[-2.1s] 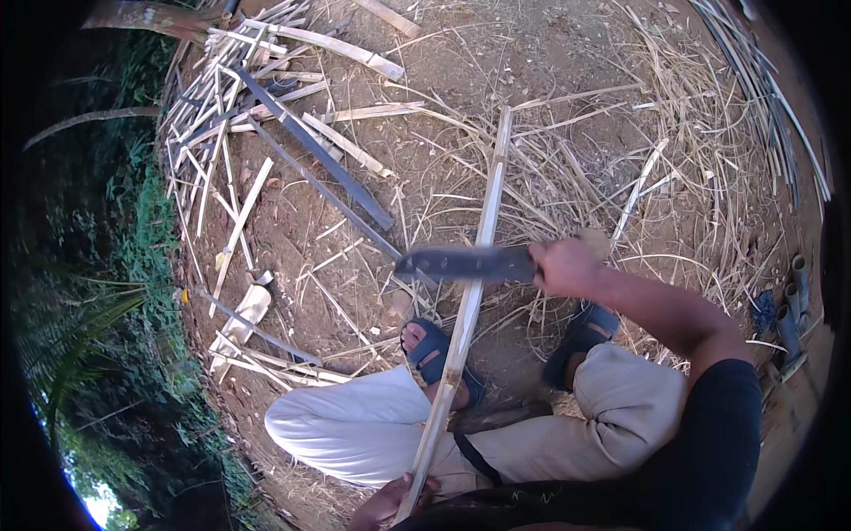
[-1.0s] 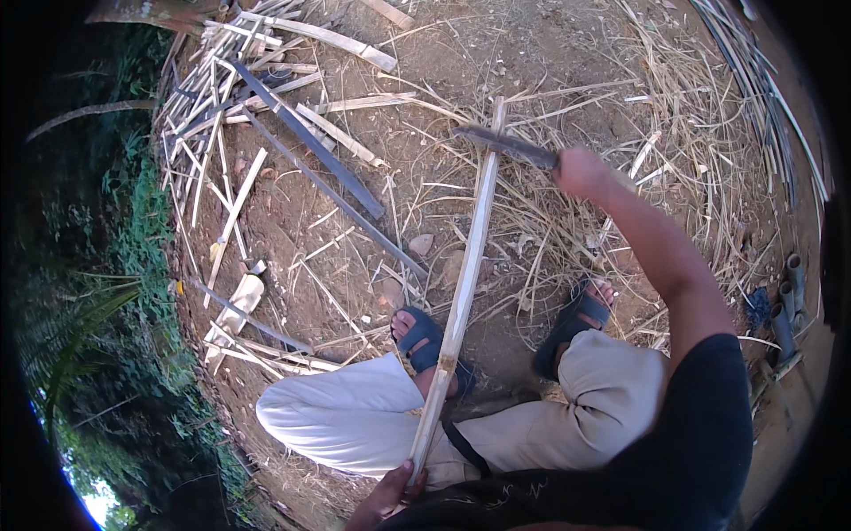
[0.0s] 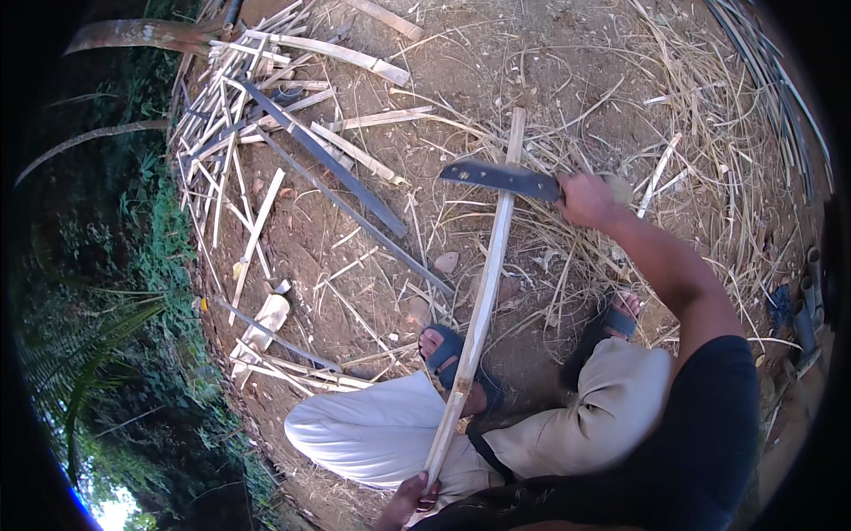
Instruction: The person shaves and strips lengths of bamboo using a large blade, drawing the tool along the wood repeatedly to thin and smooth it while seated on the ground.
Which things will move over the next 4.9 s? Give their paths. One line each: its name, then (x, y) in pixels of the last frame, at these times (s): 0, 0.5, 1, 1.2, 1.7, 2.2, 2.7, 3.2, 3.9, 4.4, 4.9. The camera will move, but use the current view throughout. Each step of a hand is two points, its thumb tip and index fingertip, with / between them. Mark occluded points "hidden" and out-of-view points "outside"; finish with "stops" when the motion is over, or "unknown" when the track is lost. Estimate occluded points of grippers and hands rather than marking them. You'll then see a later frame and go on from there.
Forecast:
broad machete with holes in the blade: (523, 182) (586, 208) (586, 267) (586, 267) (586, 267) (586, 267) (586, 267) (582, 235) (601, 249) (588, 281) (535, 328)
long bamboo strip, pale with one dark side: (484, 305) (393, 287) (417, 206) (465, 183) (331, 222) (375, 394) (451, 352) (524, 276) (550, 281) (533, 244) (535, 240)
left hand: (421, 475)/(434, 493) (402, 451)/(430, 461) (476, 343)/(512, 351) (548, 348)/(549, 318) (278, 315)/(202, 322) (277, 437)/(252, 420) (420, 426)/(416, 435) (510, 357)/(510, 365) (504, 380)/(519, 397) (525, 351)/(545, 340) (522, 367)/(537, 363)
right hand: (563, 203)/(568, 191) (605, 237)/(615, 227) (431, 257)/(441, 275) (469, 249)/(490, 261) (527, 312)/(555, 299) (617, 345)/(626, 327) (614, 140)/(611, 113) (630, 255)/(630, 224) (626, 259)/(647, 254) (628, 305)/(632, 281) (603, 329)/(610, 300)

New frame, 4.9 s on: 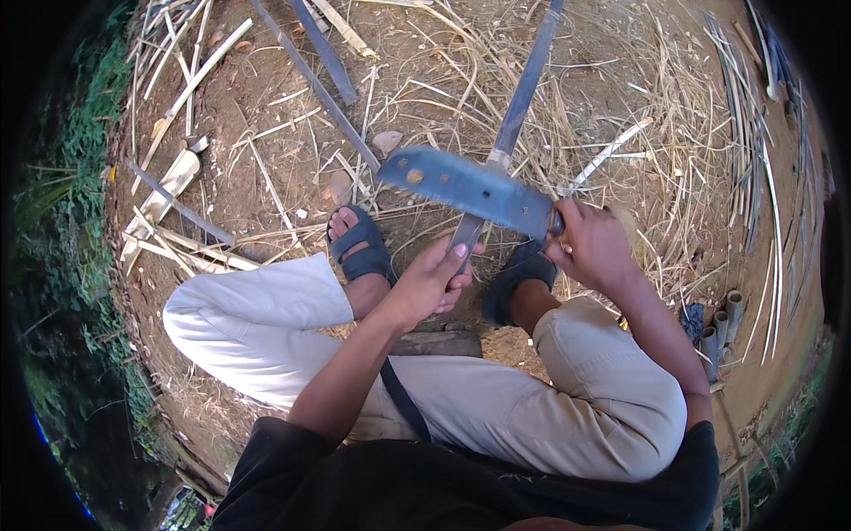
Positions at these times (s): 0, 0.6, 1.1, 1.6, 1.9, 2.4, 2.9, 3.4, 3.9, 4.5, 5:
broad machete with holes in the blade: (495, 199) (502, 186) (499, 187) (446, 285) (482, 202) (462, 261) (486, 209) (485, 194) (516, 156) (482, 212) (470, 223)
left hand: (464, 246)/(476, 253) (466, 241)/(473, 263) (462, 239)/(469, 260) (449, 219)/(473, 235) (460, 229)/(483, 247) (449, 235)/(475, 257) (434, 241)/(458, 268) (450, 245)/(461, 273) (449, 265)/(451, 289) (427, 261)/(449, 287) (472, 279)/(477, 296)
right hand: (552, 239)/(565, 212) (564, 219)/(577, 202) (564, 215)/(574, 199) (537, 294)/(540, 258) (555, 274)/(567, 240) (552, 271)/(559, 253) (559, 244)/(567, 222) (547, 244)/(560, 222) (572, 218)/(583, 204) (550, 231)/(556, 210) (541, 240)/(548, 222)

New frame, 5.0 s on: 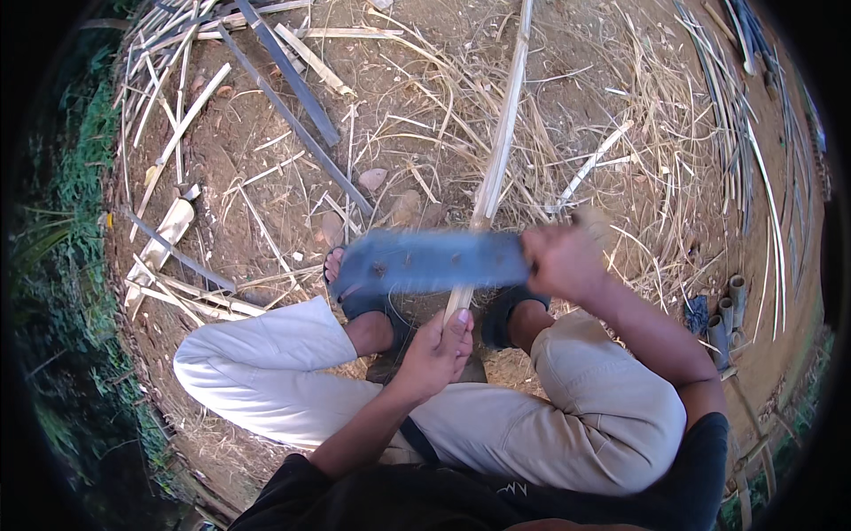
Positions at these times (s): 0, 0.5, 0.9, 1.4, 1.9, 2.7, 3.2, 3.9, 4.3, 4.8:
broad machete with holes in the blade: (456, 259) (448, 298) (488, 214) (459, 291) (454, 271) (445, 271) (486, 191) (521, 156) (535, 140) (596, 132)
long bamboo strip, pale with one dark side: (500, 154) (501, 161) (498, 159) (504, 153) (494, 152) (493, 152) (490, 166) (487, 189) (482, 205) (478, 228)
left hand: (464, 312)/(470, 327) (471, 315)/(476, 336) (464, 311)/(468, 330) (472, 314)/(476, 333) (458, 315)/(461, 335) (461, 307)/(468, 329) (450, 307)/(455, 328) (437, 343)/(435, 365) (412, 383)/(406, 401) (378, 423)/(381, 436)
right hand: (529, 265)/(535, 247) (521, 282)/(528, 265) (553, 246)/(565, 232) (549, 277)/(554, 258) (537, 275)/(545, 257) (533, 264)/(536, 243) (553, 229)/(563, 220) (571, 205)/(578, 193) (576, 185)/(586, 178) (609, 166)/(619, 168)

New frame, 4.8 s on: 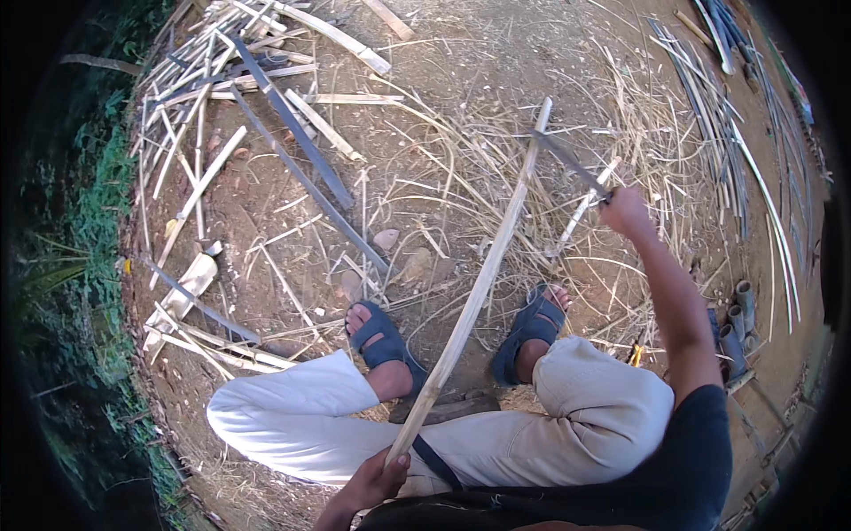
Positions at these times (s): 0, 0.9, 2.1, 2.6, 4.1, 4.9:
broad machete with holes in the blade: (585, 174) (505, 239) (483, 260) (520, 177) (469, 317) (467, 300)
long bamboo strip, pale with one dark side: (484, 279) (472, 279) (487, 292) (483, 292) (484, 224) (481, 217)
left hand: (404, 458)/(407, 470) (420, 343)/(423, 359) (461, 339)/(467, 375) (467, 270)/(512, 303) (502, 346)/(492, 343) (506, 342)/(494, 335)
right hand: (600, 204)/(610, 204) (546, 273)/(554, 259) (524, 286)/(533, 275) (492, 206)/(500, 216) (529, 315)/(533, 296) (534, 296)/(538, 277)

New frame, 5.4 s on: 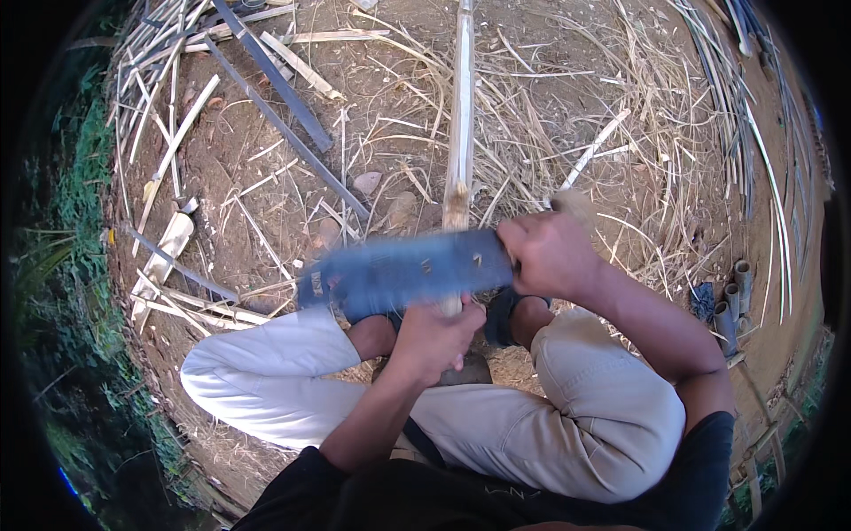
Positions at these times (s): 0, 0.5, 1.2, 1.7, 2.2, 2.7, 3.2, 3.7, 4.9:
broad machete with holes in the blade: (436, 265) (490, 148) (520, 115) (448, 274) (503, 159) (486, 160) (459, 224) (537, 144) (498, 228)
long bamboo strip, pale with one dark side: (460, 151) (455, 174) (464, 205) (459, 204) (465, 214) (457, 216) (461, 226) (460, 235) (459, 253)
left hand: (481, 312)/(464, 301) (457, 352)/(444, 342) (426, 416)/(412, 413) (419, 405)/(404, 402) (420, 415)/(409, 413) (414, 421)/(401, 419) (396, 432)/(384, 429) (380, 438)/(371, 432) (435, 283)/(447, 311)
right hand: (523, 240)/(525, 224) (541, 190)/(544, 177) (551, 161)/(555, 156) (512, 260)/(513, 240) (549, 198)/(549, 187) (543, 194)/(544, 187) (530, 205)/(532, 194) (565, 177)/(569, 169) (536, 256)/(542, 243)

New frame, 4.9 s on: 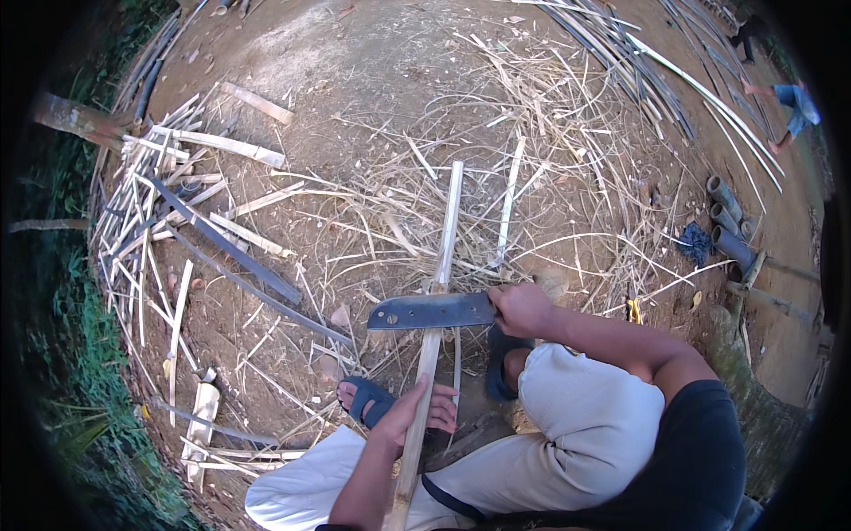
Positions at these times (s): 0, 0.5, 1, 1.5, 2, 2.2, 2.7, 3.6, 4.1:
broad machete with holes in the blade: (456, 309) (472, 263) (467, 308) (468, 301) (505, 203) (480, 232) (508, 201) (488, 311) (474, 317)
long bamboo strip, pale with one dark side: (431, 345) (449, 362) (453, 362) (460, 350) (466, 339) (463, 335) (467, 323) (463, 346) (463, 343)
left hand: (420, 377)/(441, 395) (448, 402)/(449, 429) (451, 412)/(459, 437) (460, 414)/(464, 437) (462, 406)/(463, 431) (460, 405)/(459, 432) (467, 413)/(461, 443) (449, 403)/(448, 418) (446, 404)/(445, 421)
right hand: (499, 316)/(500, 303) (514, 280)/(515, 271) (518, 298)/(514, 289) (520, 282)/(516, 270) (528, 236)/(531, 231) (520, 239)/(524, 235) (531, 229)/(536, 227) (533, 315)/(532, 301) (521, 309)/(523, 299)

